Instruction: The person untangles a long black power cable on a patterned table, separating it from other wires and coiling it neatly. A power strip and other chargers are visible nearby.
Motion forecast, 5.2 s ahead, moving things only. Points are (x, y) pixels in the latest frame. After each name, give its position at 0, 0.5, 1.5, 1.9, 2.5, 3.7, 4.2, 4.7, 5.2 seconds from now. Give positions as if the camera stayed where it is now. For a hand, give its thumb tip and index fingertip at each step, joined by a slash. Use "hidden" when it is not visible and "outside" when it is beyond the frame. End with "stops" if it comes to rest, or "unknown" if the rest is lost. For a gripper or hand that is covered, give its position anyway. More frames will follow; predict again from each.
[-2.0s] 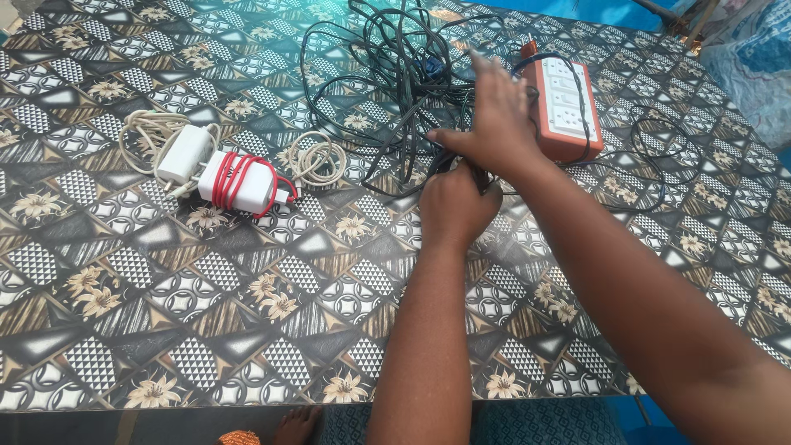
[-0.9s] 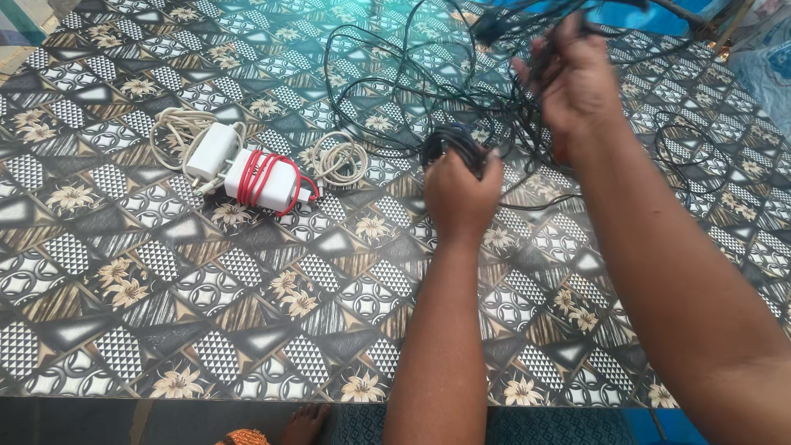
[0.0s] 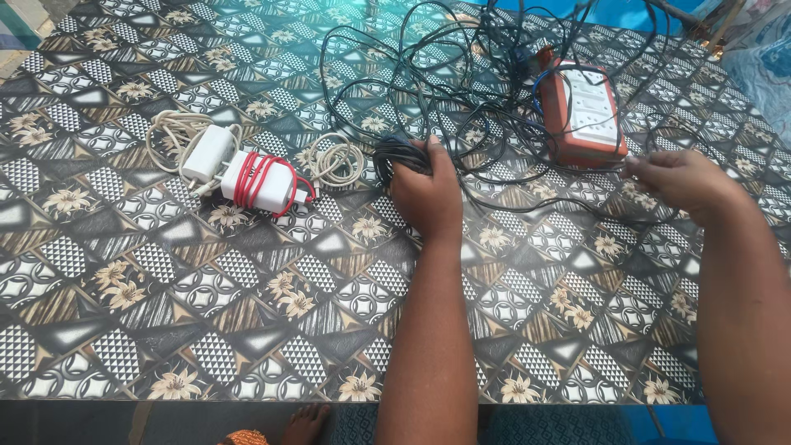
left hand: (433, 138)/(429, 151) (455, 148)/(444, 162) (453, 148)/(444, 157) (454, 148)/(444, 159) (458, 149)/(446, 160) (457, 147)/(448, 157) (461, 149)/(451, 159) (464, 152)/(454, 160) (516, 183)/(512, 197)
right hand: (634, 168)/(632, 173) (466, 247)/(485, 170) (635, 158)/(635, 152) (675, 170)/(672, 163) (510, 209)/(512, 197) (525, 188)/(521, 167) (486, 210)/(487, 194) (472, 216)/(471, 162) (491, 212)/(477, 135)

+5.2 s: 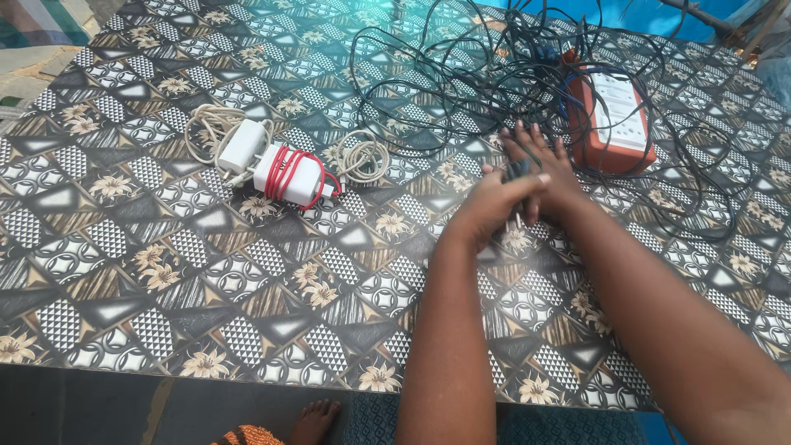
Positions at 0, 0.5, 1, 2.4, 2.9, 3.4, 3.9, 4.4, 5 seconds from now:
long black power cable: (507, 109) (515, 106) (515, 104) (512, 108) (511, 107) (512, 106) (515, 107) (518, 109) (525, 115)
left hand: (546, 179)/(541, 193) (554, 212)/(562, 235) (534, 181)/(565, 215) (430, 127)/(460, 116) (459, 120)/(479, 122) (476, 125)/(491, 131) (488, 124)/(523, 146) (555, 170)/(522, 177) (574, 196)/(531, 198)
right hand: (517, 210)/(506, 132) (500, 155)/(523, 112) (544, 176)/(542, 144) (514, 201)/(517, 194) (510, 194)/(531, 178) (532, 167)/(538, 149) (545, 166)/(555, 139) (550, 171)/(556, 146) (581, 164)/(587, 144)

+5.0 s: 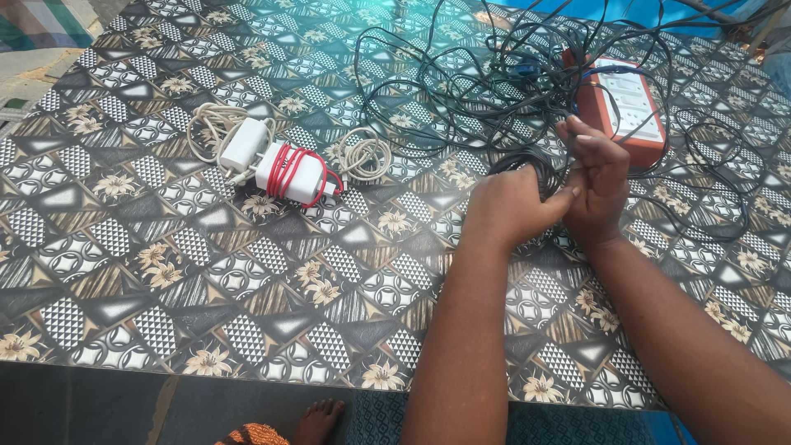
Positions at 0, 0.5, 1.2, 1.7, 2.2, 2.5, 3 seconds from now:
left hand: (572, 194)/(529, 197) (568, 221)/(545, 219) (573, 232)/(565, 251) (575, 228)/(568, 247) (567, 226)/(563, 248) stops
right hand: (579, 162)/(585, 142) (572, 165)/(580, 143) (551, 163)/(556, 132) (545, 165)/(568, 129) (520, 143)/(588, 91) (549, 129)/(558, 115) (558, 127)/(575, 124)

